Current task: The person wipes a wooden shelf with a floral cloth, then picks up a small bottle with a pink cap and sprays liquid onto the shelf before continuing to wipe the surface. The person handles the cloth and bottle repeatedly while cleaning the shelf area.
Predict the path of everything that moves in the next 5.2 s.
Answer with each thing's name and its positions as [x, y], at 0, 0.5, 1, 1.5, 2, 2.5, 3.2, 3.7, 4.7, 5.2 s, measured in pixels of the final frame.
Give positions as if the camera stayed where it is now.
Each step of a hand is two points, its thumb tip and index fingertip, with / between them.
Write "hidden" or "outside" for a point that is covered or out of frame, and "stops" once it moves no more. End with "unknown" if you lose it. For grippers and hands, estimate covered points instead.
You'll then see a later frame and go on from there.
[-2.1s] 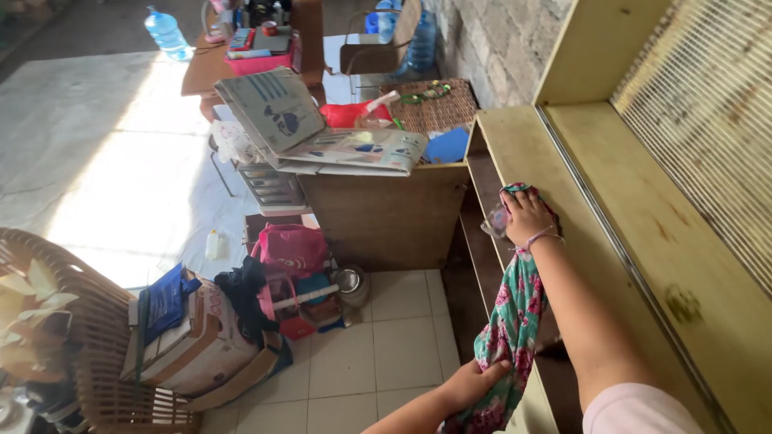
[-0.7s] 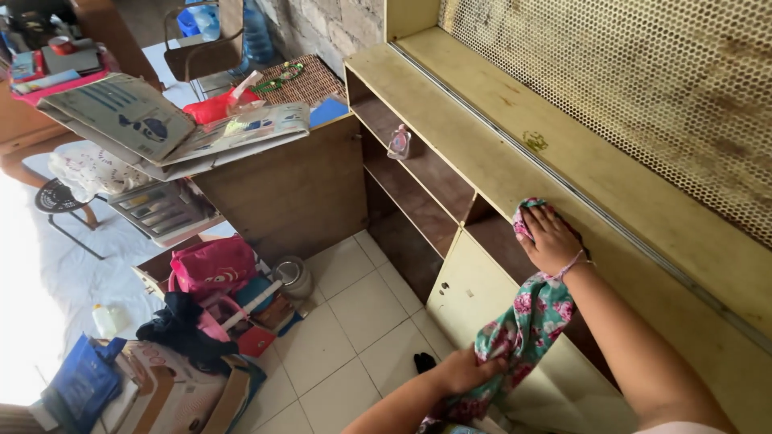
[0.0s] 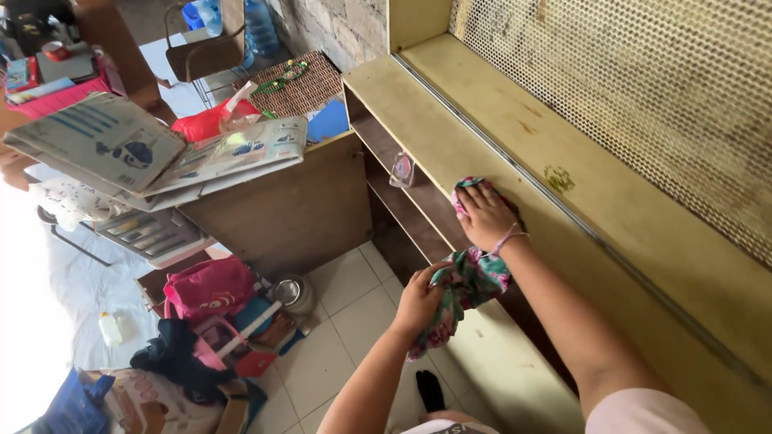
green and pink floral cloth: [470, 277] [458, 240] [443, 207] [418, 179] [422, 181] [444, 210] [479, 298] [478, 304] [410, 162] [393, 140]
left hand: [439, 291]/[448, 262] [441, 258]/[446, 239] [428, 222]/[445, 225] [413, 198]/[439, 197] [425, 196]/[424, 216] [436, 252]/[442, 248] [437, 364]/[445, 351] [434, 358]/[444, 348] [392, 193]/[400, 195] [379, 166]/[386, 172]
right hand: [455, 213]/[453, 187] [421, 171]/[416, 152] [394, 134]/[389, 119] [371, 103]/[379, 84] [362, 120]/[356, 116] [392, 149]/[380, 148] [476, 192]/[483, 180] [481, 194]/[498, 177] [381, 96]/[393, 82] [359, 77]/[369, 63]

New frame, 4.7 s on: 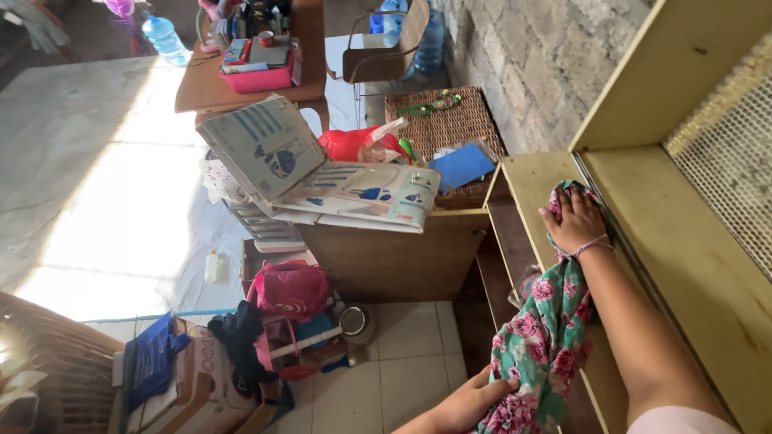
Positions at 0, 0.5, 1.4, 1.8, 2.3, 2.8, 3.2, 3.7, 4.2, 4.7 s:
green and pink floral cloth: [549, 316] [536, 273] [517, 307] [523, 357] outside outside outside outside outside outside
left hand: [515, 378]/[522, 366] [510, 321]/[513, 317] [494, 374]/[497, 361] outside/[492, 418] outside outside outside outside outside outside
right hand: [541, 207]/[561, 190] [522, 174]/[540, 156] [495, 201]/[493, 183] [517, 234]/[513, 213] [585, 310]/[593, 285] [647, 432]/[660, 393] outside [650, 421]/[659, 383] [638, 381]/[647, 344] outside/[685, 432]

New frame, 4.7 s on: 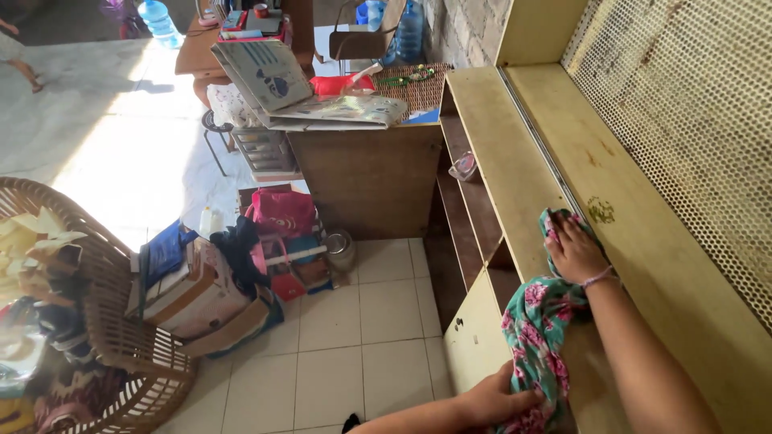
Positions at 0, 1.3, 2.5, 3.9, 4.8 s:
green and pink floral cloth: [539, 316] [552, 340] outside [559, 372] [530, 310]
left hand: [541, 394]/[527, 367] outside/[531, 393] outside outside [525, 385]/[521, 361]
right hand: [545, 239]/[549, 216] [546, 238]/[555, 218] [593, 356]/[612, 327] [539, 253]/[550, 228] [511, 203]/[517, 186]

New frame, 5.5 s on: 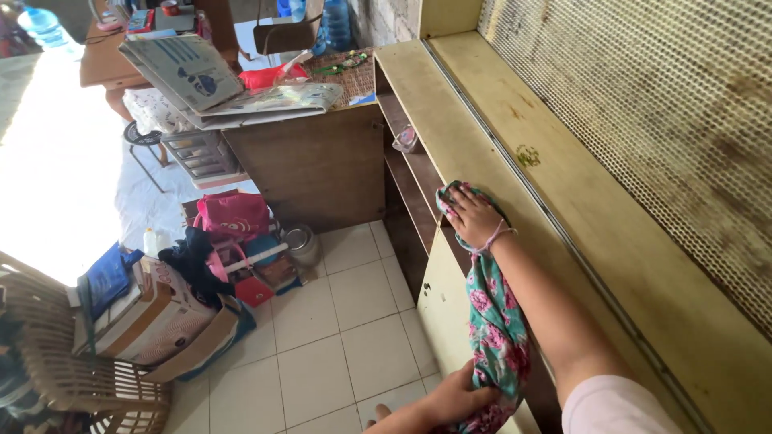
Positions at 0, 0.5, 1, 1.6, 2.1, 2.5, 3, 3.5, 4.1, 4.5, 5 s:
green and pink floral cloth: [492, 307] [520, 380] outside [511, 381] [494, 279] [481, 236] [461, 208] [454, 202] [449, 224] [451, 272] [470, 358]
left hand: [497, 391]/[492, 362] outside/[503, 425] outside outside/[452, 432] [451, 332]/[459, 315] [457, 287]/[463, 277] [446, 251]/[444, 243] [445, 239]/[445, 238] [440, 271]/[442, 261] [430, 336]/[434, 316] outside/[432, 400]
right hand: [446, 214]/[441, 199] [487, 280]/[481, 251] [527, 339]/[534, 298] [522, 274]/[539, 248] [485, 201]/[496, 177] [461, 163]/[470, 144] [441, 132]/[449, 119] [436, 125]/[443, 111] [423, 145]/[428, 128] [433, 182]/[437, 162] [474, 248]/[489, 222]

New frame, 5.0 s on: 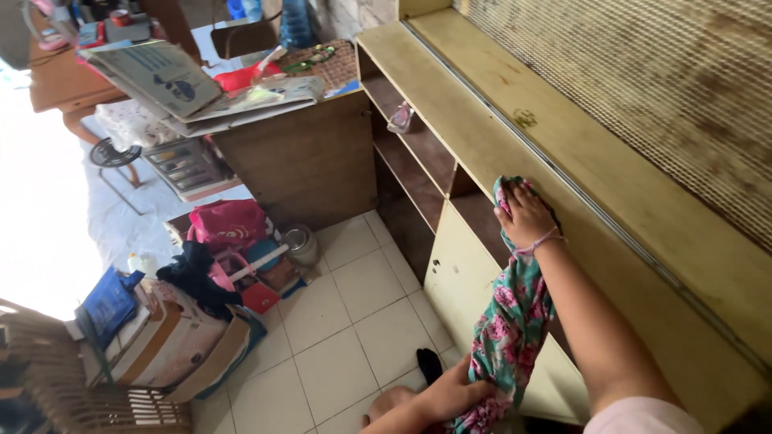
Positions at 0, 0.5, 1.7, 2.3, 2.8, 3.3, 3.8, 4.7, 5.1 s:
green and pink floral cloth: [514, 307] [522, 315] [467, 166] [440, 136] [432, 120] [474, 132] [465, 127] [442, 114] [436, 108]
left hand: [495, 387]/[488, 351] [491, 389]/[490, 354] [480, 193]/[470, 179] [432, 157]/[428, 157] [431, 132]/[435, 142] [486, 158]/[469, 171] [462, 156]/[475, 147] [427, 135]/[430, 114] [445, 132]/[451, 126]
right hand: [495, 208]/[503, 183] [504, 216]/[512, 189] [438, 100]/[442, 89] [416, 75]/[425, 62] [409, 67]/[416, 54] [436, 99]/[434, 79] [435, 95]/[432, 77] [399, 58]/[396, 47] [386, 47]/[386, 39]

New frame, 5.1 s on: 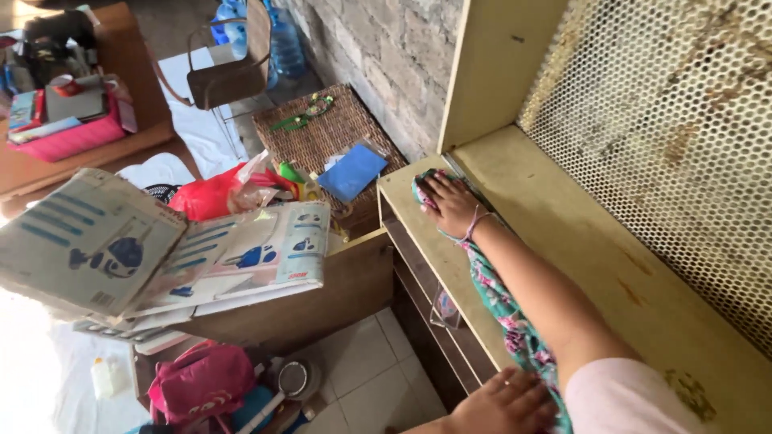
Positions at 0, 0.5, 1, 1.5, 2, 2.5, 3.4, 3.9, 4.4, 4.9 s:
green and pink floral cloth: [504, 311] [503, 314] [581, 418] [597, 433] [533, 375] [544, 412] outside outside outside outside
left hand: [548, 428]/[552, 406] outside [507, 285]/[504, 254] [444, 277]/[435, 248] [427, 312]/[419, 286] [434, 352]/[425, 320] [577, 360]/[590, 334] [682, 366]/[653, 316] outside outside
right hand: [423, 206]/[419, 183] [438, 218]/[438, 191] [503, 301]/[503, 271] [510, 311]/[513, 279] [434, 276]/[441, 242] [456, 326]/[444, 303] outside/[621, 422] outside outside outside

